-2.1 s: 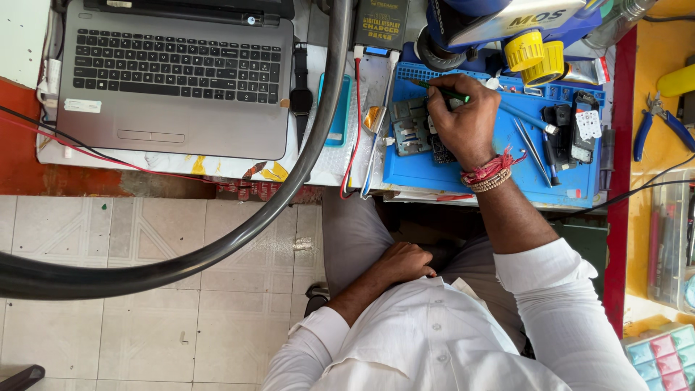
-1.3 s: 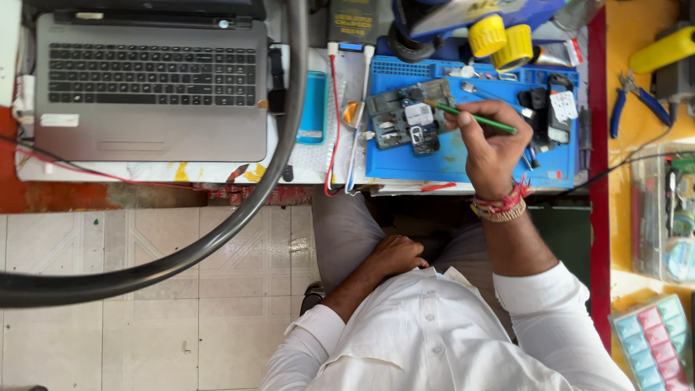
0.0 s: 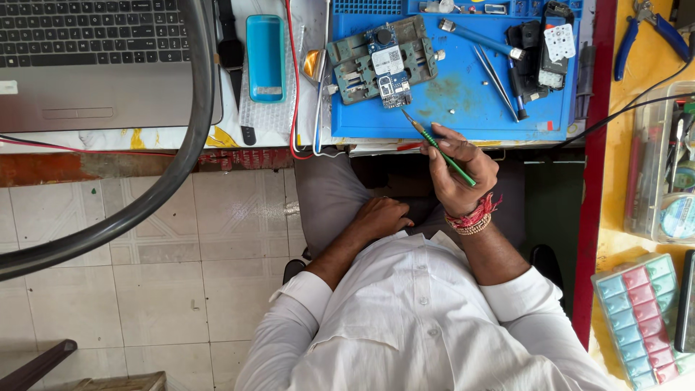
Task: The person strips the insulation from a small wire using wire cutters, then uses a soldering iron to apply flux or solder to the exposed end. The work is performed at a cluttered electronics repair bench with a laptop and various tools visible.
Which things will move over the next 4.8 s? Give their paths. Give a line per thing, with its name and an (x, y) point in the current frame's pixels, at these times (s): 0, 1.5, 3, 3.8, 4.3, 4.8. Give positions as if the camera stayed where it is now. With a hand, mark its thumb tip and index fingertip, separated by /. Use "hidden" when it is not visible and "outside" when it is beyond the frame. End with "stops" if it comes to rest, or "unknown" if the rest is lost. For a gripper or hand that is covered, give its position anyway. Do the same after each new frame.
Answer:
green-handled precision knife: (439, 148) (432, 147) (429, 150) (422, 153) (430, 151) (430, 152)
right hand: (435, 143)/(442, 148) (423, 139)/(436, 148) (417, 142)/(429, 149) (416, 151)/(418, 152) (423, 146)/(433, 152) (422, 144)/(435, 153)

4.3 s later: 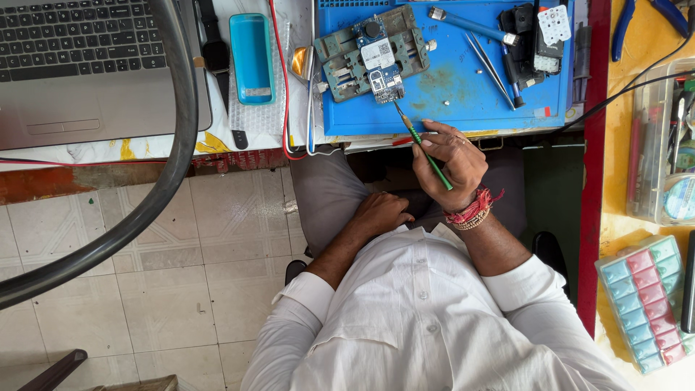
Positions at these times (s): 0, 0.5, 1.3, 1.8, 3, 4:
green-handled precision knife: (424, 147) (425, 148) (421, 25) (379, 4) (390, 14) (509, 118)
left hand: (413, 221)/(398, 217) (413, 221)/(398, 216) (322, 371)/(350, 356) (327, 370)/(327, 358) (336, 368)/(337, 362) (445, 134)/(441, 95)
right hand: (416, 142)/(427, 147) (415, 140)/(430, 148) (403, 25)/(403, 17) (367, 5)/outside (379, 12)/(378, 5) (499, 112)/(505, 109)

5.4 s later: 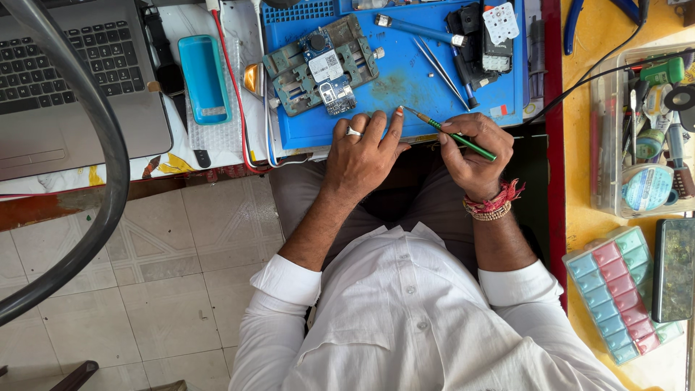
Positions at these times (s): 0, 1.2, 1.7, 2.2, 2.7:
green-handled precision knife: (451, 134) (451, 138) (455, 137) (413, 162) (385, 163)
left hand: (409, 147)/(400, 113) (408, 147)/(399, 115) (407, 149)/(399, 116) (392, 188)/(382, 173) (386, 220)/(377, 219)
right hand: (443, 131)/(447, 126) (444, 135)/(448, 131) (448, 133)/(453, 131) (406, 156)/(415, 157) (378, 154)/(381, 157)

